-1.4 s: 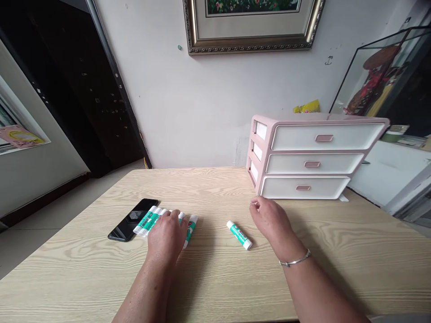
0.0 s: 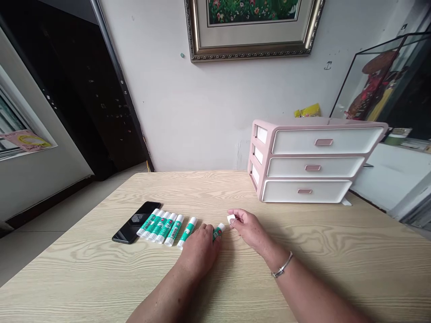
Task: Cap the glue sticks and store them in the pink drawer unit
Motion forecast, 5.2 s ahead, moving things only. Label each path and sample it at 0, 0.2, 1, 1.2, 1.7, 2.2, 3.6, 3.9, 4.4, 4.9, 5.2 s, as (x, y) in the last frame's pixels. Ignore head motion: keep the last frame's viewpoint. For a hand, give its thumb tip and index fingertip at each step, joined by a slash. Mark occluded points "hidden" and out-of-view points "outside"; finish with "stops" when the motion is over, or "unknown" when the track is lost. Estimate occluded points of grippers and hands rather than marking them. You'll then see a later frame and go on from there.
green and white glue stick: (217, 233) (213, 228) (217, 228) (217, 229) (211, 233) (207, 228) (201, 235) (200, 237) (213, 236) (233, 235) (238, 233)
green and white glue stick: (187, 232) (187, 232) (187, 232) (187, 232) (187, 232) (187, 232) (187, 232) (187, 232) (203, 242) (229, 235) (229, 235)
green and white glue stick: (166, 228) (166, 228) (166, 228) (166, 228) (166, 228) (166, 228) (166, 227) (167, 227) (191, 234) (212, 235) (212, 235)
green and white glue stick: (160, 226) (160, 226) (160, 226) (160, 226) (160, 226) (160, 226) (161, 219) (163, 220) (184, 228) (201, 233) (203, 237)
green and white glue stick: (154, 224) (154, 224) (154, 224) (154, 224) (154, 224) (154, 224) (157, 218) (160, 218) (179, 225) (193, 232) (195, 232)
green and white glue stick: (148, 223) (148, 223) (148, 223) (148, 223) (148, 223) (148, 223) (151, 215) (153, 216) (173, 221) (188, 223) (188, 229)
white glue stick cap: (231, 218) (232, 215) (224, 221) (222, 223) hidden hidden hidden hidden hidden hidden hidden
left hand: (218, 234)/(215, 237) (216, 229)/(215, 232) (216, 231)/(220, 231) (216, 232)/(222, 230) (221, 225)/(218, 241) (213, 222)/(210, 234) (163, 219)/(156, 213) (168, 219)/(161, 217) (187, 227)/(180, 219) (196, 238)/(193, 226) (196, 232)/(193, 222)
right hand: (231, 219)/(227, 211) (232, 215)/(227, 208) (225, 223)/(219, 213) (223, 226)/(216, 214) (220, 240)/(215, 211) (217, 241)/(211, 217) (221, 234)/(207, 229) (220, 230)/(204, 226) (215, 233)/(208, 223) (233, 228)/(225, 221) (259, 209)/(256, 207)

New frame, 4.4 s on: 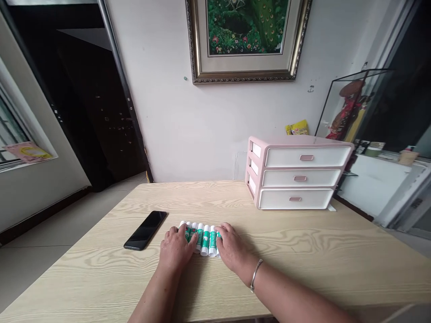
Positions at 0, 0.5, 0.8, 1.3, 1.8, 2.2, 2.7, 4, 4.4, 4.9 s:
green and white glue stick: (219, 239) (236, 237) (240, 236) (240, 236) (240, 236) (240, 236) (239, 232) (280, 192) (278, 200) hidden
green and white glue stick: (213, 240) (232, 237) (232, 237) (232, 237) (232, 237) (232, 237) (233, 235) hidden hidden hidden
green and white glue stick: (199, 238) (218, 238) stops
green and white glue stick: (193, 232) (207, 237) (210, 240) stops
green and white glue stick: (187, 231) (200, 237) stops
green and white glue stick: (181, 227) (195, 229) (195, 234) stops
white drawer with pink handle: (296, 199) (296, 199) (296, 199) (294, 200) (300, 207) (310, 216) stops
left hand: (194, 233)/(186, 226) (203, 242)/(199, 232) (202, 236)/(199, 229) stops
right hand: (219, 237)/(212, 229) (235, 233)/(227, 227) (257, 216)/(254, 214) (293, 196)/(290, 201) (295, 204)/(297, 208) (305, 215)/(306, 221) (231, 236)/(236, 222) (285, 198)/(280, 192) (281, 198)/(281, 194) (266, 194)/(267, 194)

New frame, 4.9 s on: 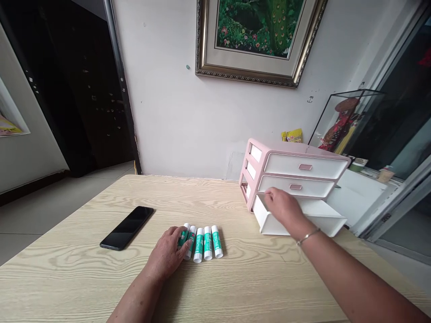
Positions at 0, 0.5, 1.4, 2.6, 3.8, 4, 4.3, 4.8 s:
green and white glue stick: (216, 241) (215, 242) (214, 242) (271, 205) hidden hidden hidden hidden
green and white glue stick: (207, 242) (205, 237) (217, 235) hidden hidden hidden hidden hidden
green and white glue stick: (191, 241) (191, 241) (191, 241) (191, 241) (219, 224) (252, 197) (273, 200) hidden
left hand: (188, 238)/(188, 230) (189, 239)/(188, 230) (189, 239)/(188, 231) (189, 239)/(190, 230) (190, 238)/(190, 237) stops
right hand: (262, 200)/(263, 199) (196, 246)/(205, 222) (226, 252)/(221, 236) (267, 190)/(270, 184) (229, 232)/(224, 221) (256, 206)/(255, 198) (273, 199)/(275, 191) (299, 230)/(304, 216)

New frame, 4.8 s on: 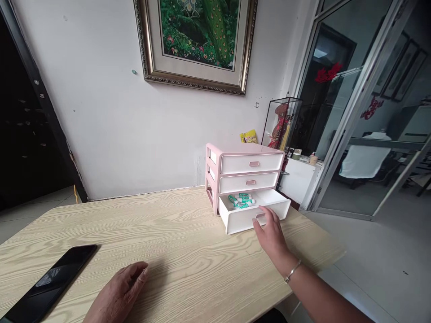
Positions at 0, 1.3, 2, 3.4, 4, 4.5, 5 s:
white drawer with pink handle: (260, 216) (247, 202) stops
left hand: (146, 270)/(148, 268) (149, 270)/(151, 267) (136, 242)/(131, 196) (135, 232)/(119, 189) (132, 232)/(120, 192) (139, 245)/(145, 235) (147, 259)/(144, 271)
right hand: (257, 221)/(259, 208) (238, 212)/(244, 204) (192, 223)/(182, 189) (207, 206)/(209, 176) (203, 206)/(203, 178) (226, 220)/(225, 211) (246, 200)/(244, 204)

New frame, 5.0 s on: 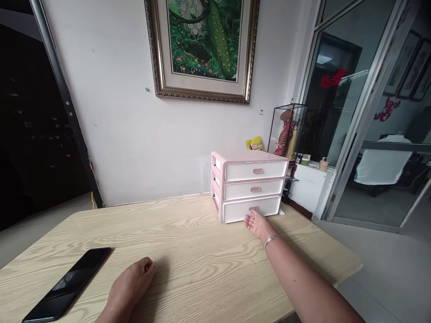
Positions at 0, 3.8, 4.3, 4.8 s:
white drawer with pink handle: (253, 208) (269, 226) stops
left hand: (155, 262)/(152, 274) (151, 266)/(152, 272) (150, 265)/(151, 272) (153, 256)/(154, 261)

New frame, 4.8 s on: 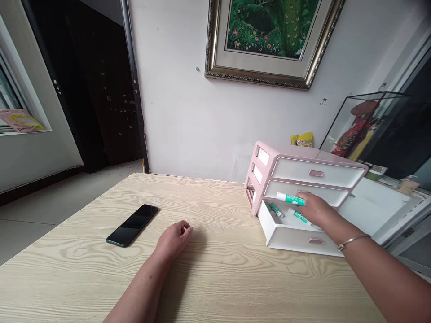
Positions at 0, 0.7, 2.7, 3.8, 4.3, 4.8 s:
left hand: (191, 227)/(190, 231) (187, 240)/(194, 223) (190, 245)/(200, 229) (200, 237)/(201, 228) (208, 259)/(208, 233) (208, 265)/(206, 249)
right hand: (293, 207)/(292, 209) (192, 251)/(196, 220) (264, 206)/(264, 203) (201, 269)/(203, 251) (280, 214)/(276, 213) (289, 232)/(284, 214)

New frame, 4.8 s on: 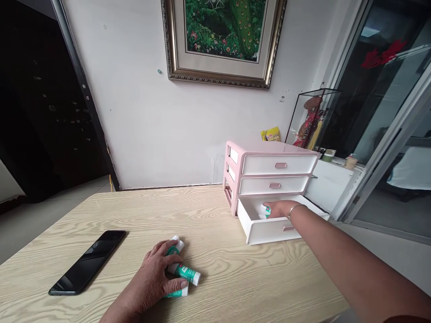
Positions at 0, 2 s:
left hand: (186, 284)/(185, 265) (178, 292)/(181, 255)
right hand: (266, 224)/(261, 207) (268, 213)/(260, 211)

